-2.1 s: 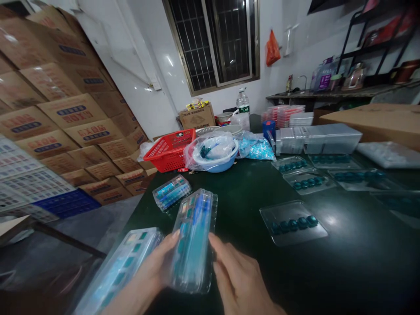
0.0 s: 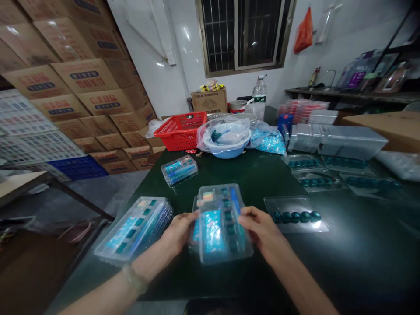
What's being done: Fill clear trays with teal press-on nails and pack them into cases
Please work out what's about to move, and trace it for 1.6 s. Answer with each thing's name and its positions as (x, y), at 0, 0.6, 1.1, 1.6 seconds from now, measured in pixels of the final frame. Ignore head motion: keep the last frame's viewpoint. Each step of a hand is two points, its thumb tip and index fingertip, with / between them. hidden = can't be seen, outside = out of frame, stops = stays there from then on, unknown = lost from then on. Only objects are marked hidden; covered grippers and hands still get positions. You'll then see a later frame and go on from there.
clear tray with teal nails and blue tools: (222, 222) (232, 216) (224, 216) (224, 216)
clear tray with teal nails and blue tools: (199, 229) (129, 220) (124, 226) (131, 229)
left hand: (204, 214)/(203, 214) (126, 217)/(136, 203) (120, 222)/(130, 213) (119, 229)/(126, 227)
right hand: (240, 217)/(241, 214) (243, 210)/(248, 201) (223, 222)/(225, 211) unknown

